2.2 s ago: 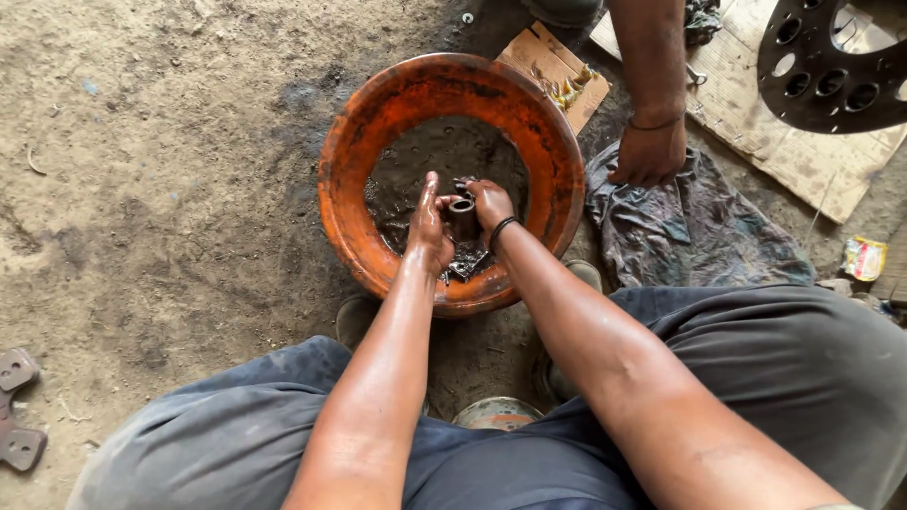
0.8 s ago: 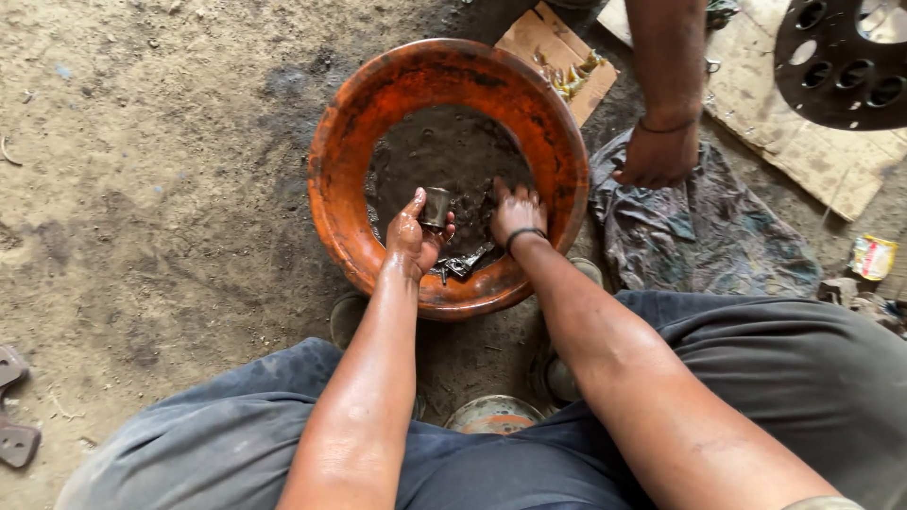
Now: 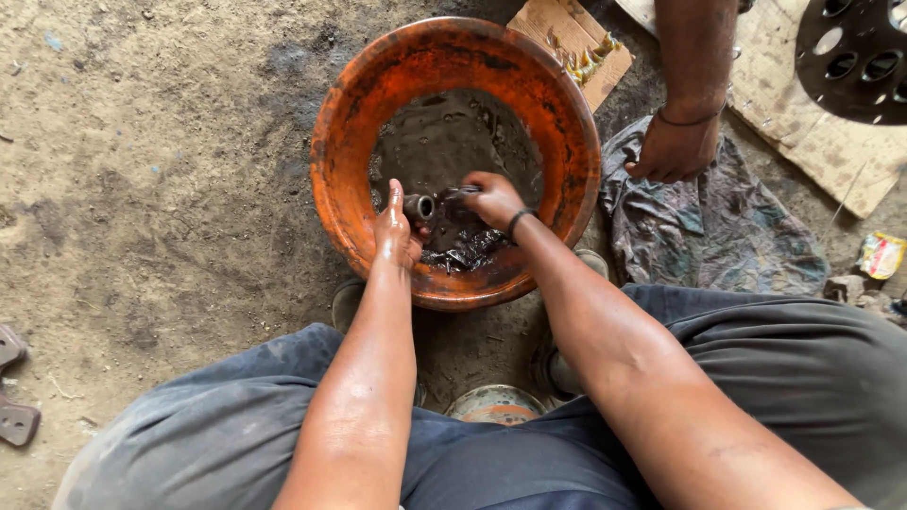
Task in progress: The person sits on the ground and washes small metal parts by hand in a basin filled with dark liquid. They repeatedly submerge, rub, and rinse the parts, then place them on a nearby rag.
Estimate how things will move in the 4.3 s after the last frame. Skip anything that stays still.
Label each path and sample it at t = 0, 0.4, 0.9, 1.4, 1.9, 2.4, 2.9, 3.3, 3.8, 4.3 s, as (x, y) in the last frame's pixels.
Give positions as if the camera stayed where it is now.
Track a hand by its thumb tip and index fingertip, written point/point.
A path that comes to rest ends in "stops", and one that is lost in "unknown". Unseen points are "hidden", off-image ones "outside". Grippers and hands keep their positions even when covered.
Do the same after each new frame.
hollow cylindrical metal sleeve: (418, 207) (425, 216) (432, 219) (428, 213) (415, 187) (432, 186) (430, 182) (421, 184) (409, 188) hidden
small dark wet scrubbing rag: (456, 201) (435, 214) (497, 198) (486, 213) (426, 191) (446, 205) (443, 204) (439, 206) (434, 207) hidden
left hand: (393, 182)/(412, 198) (419, 190)/(426, 207) (427, 197)/(421, 194) (421, 194)/(426, 206) (402, 163)/(411, 184) (447, 173)/(441, 181) (410, 162)/(423, 153) (458, 186)/(434, 187) (413, 169)/(415, 157) (460, 190)/(435, 192)
right hand: (463, 199)/(461, 188) (448, 221)/(437, 199) (505, 201)/(507, 183) (504, 224)/(502, 212) (420, 206)/(425, 179) (448, 227)/(455, 219) (443, 200)/(439, 211) (446, 240)/(460, 240) (428, 210)/(427, 212) (446, 243)/(458, 242)

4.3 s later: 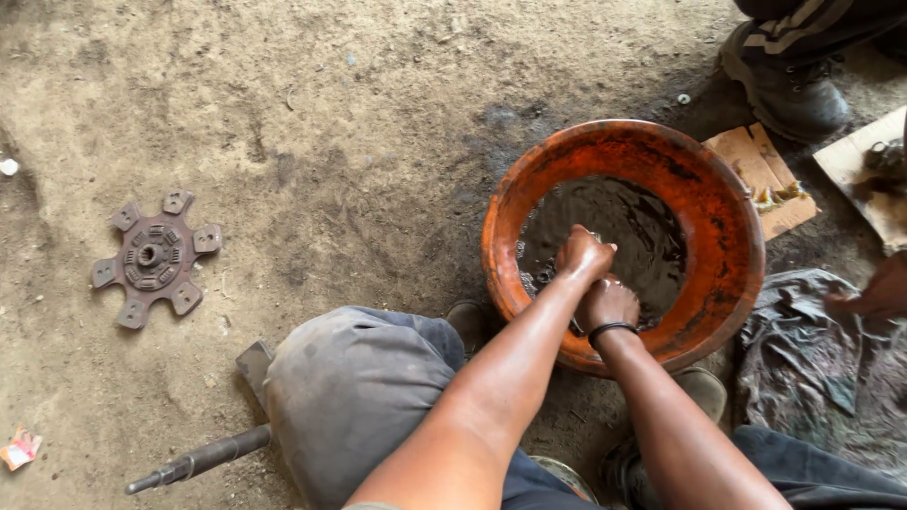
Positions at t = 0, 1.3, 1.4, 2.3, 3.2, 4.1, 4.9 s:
left hand: (613, 247)/(587, 241) (615, 232)/(604, 244) (613, 229)/(608, 241) (620, 233)/(611, 244) (624, 246)/(606, 254) (609, 225)/(596, 231) (626, 239)/(604, 241)
right hand: (585, 287)/(594, 292) (595, 274)/(598, 274) (600, 267)/(594, 270) (597, 272)/(596, 275) (597, 281)/(603, 281) (591, 283)/(590, 276) (600, 276)/(605, 274)

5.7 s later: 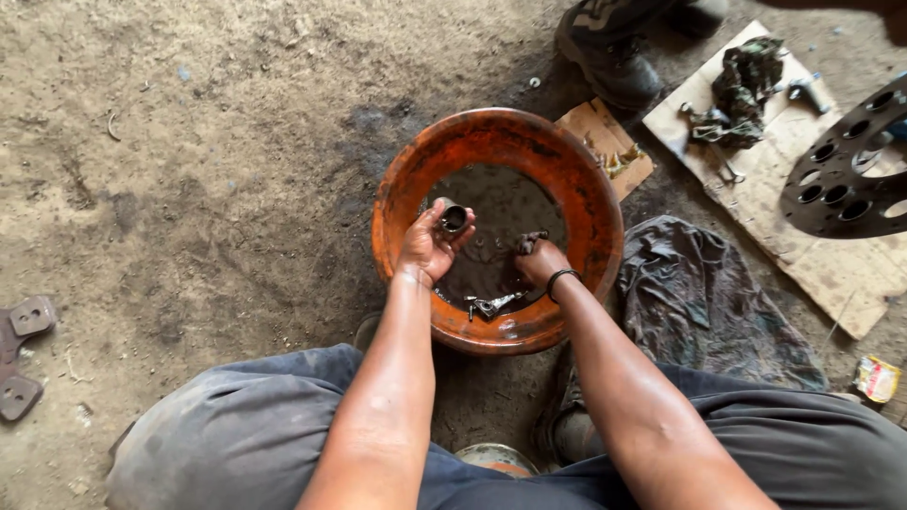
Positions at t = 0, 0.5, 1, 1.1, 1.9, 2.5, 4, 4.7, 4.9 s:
hollow cylindrical metal sleeve: (453, 220) (476, 238) (471, 268) (472, 269) (466, 244) (499, 230) (508, 208) (542, 231) (605, 210)
small dark wet scrubbing rag: (530, 244) (526, 263) (508, 284) (517, 274) (506, 264) (496, 256) hidden (526, 273) (526, 273)
left hand: (436, 201)/(449, 203) (476, 230)/(479, 232) (481, 270)/(470, 272) (481, 269)/(469, 272) (452, 231)/(467, 233) (498, 255)/(497, 253) (513, 195)/(492, 201) (485, 251)/(470, 240) (487, 257)/(474, 250)
right hand: (513, 262)/(518, 260) (526, 274)/(526, 265) (521, 276)/(521, 269) (530, 272)/(531, 263) (450, 252)/(468, 243) (490, 230)/(489, 220) (506, 223)/(519, 194) (538, 242)/(564, 220) (596, 211)/(617, 214)

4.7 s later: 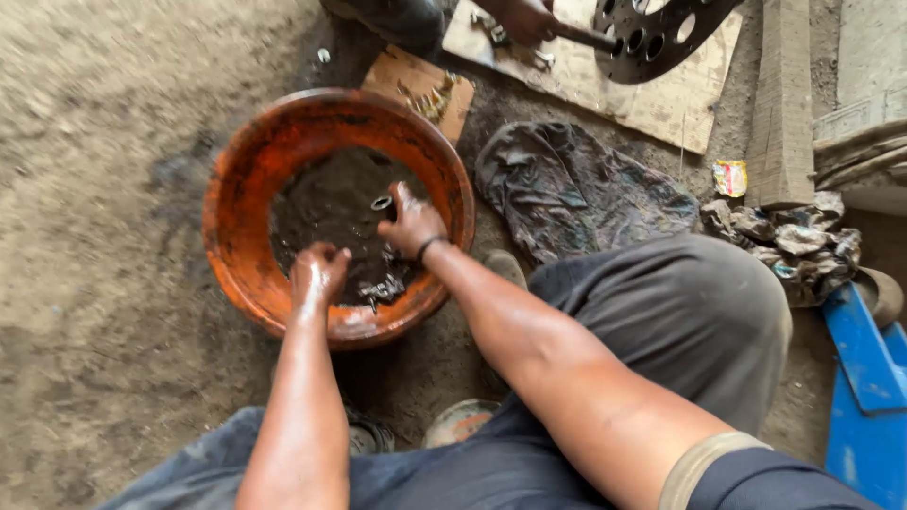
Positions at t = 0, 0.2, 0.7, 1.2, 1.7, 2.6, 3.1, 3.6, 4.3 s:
hollow cylindrical metal sleeve: (385, 208) (441, 158) hidden hidden hidden hidden hidden hidden hidden
small dark wet scrubbing rag: (395, 256) (395, 256) (395, 256) (370, 256) (374, 248) (380, 237) (390, 225) (381, 239) hidden
left hand: (348, 252)/(332, 248) (355, 256)/(343, 255) (370, 266)/(363, 266) (378, 270)/(375, 269) (305, 291)/(301, 284) (369, 287)/(371, 278) (382, 285)/(367, 283) (328, 259)/(334, 254) (314, 231)/(333, 228)
right hand: (386, 221)/(401, 188) (433, 163)/(455, 156) (513, 178)/(537, 177) (379, 267)/(381, 254) (387, 256)/(394, 235) (403, 237)/(389, 214) (401, 240)/(394, 222) (397, 240)/(389, 228) (327, 227)/(330, 216)

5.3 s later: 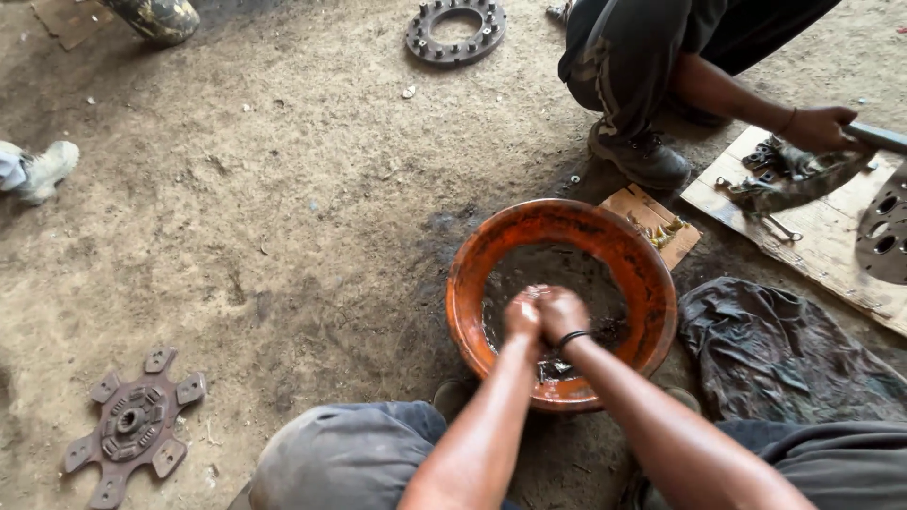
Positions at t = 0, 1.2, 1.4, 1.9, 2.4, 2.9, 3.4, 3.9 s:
small dark wet scrubbing rag: hidden (556, 302) (565, 289) (562, 339) (555, 306) hidden hidden hidden
small slotted metal block with a hole: hidden (543, 311) (543, 305) (523, 298) (514, 298) hidden hidden hidden
left hand: (530, 293)/(546, 290) (544, 291)/(561, 286) (536, 285)/(553, 281) (510, 274)/(534, 279) (504, 280)/(522, 285) (525, 292)/(533, 292) (525, 296)/(530, 296) (508, 295)/(515, 291)
right hand: (545, 293)/(543, 296) (563, 274)/(571, 283) (580, 270)/(584, 284) (577, 339)/(577, 338) (554, 305)/(554, 309) (532, 295)/(538, 287) (531, 295)/(540, 300) (514, 303)/(518, 298)

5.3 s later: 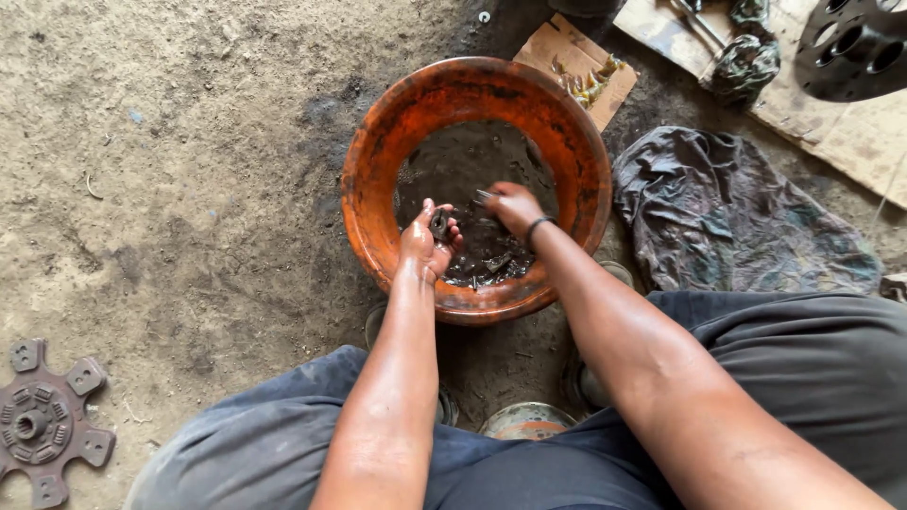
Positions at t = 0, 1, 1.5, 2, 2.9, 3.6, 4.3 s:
small dark wet scrubbing rag: (485, 200) (465, 202) (516, 213) (515, 234) (448, 209) (460, 213) (532, 203)
left hand: (427, 200)/(447, 208) (448, 205)/(463, 208) (438, 202)/(465, 200) (434, 203)/(454, 201) (431, 196)/(442, 189) (434, 203)/(446, 203) (450, 215)/(457, 221)
right hand: (487, 203)/(486, 203) (477, 199)/(476, 189) (526, 219)/(524, 208) (523, 246)/(520, 233) (452, 218)/(461, 206) (466, 191)/(470, 188) (534, 202)/(538, 197)

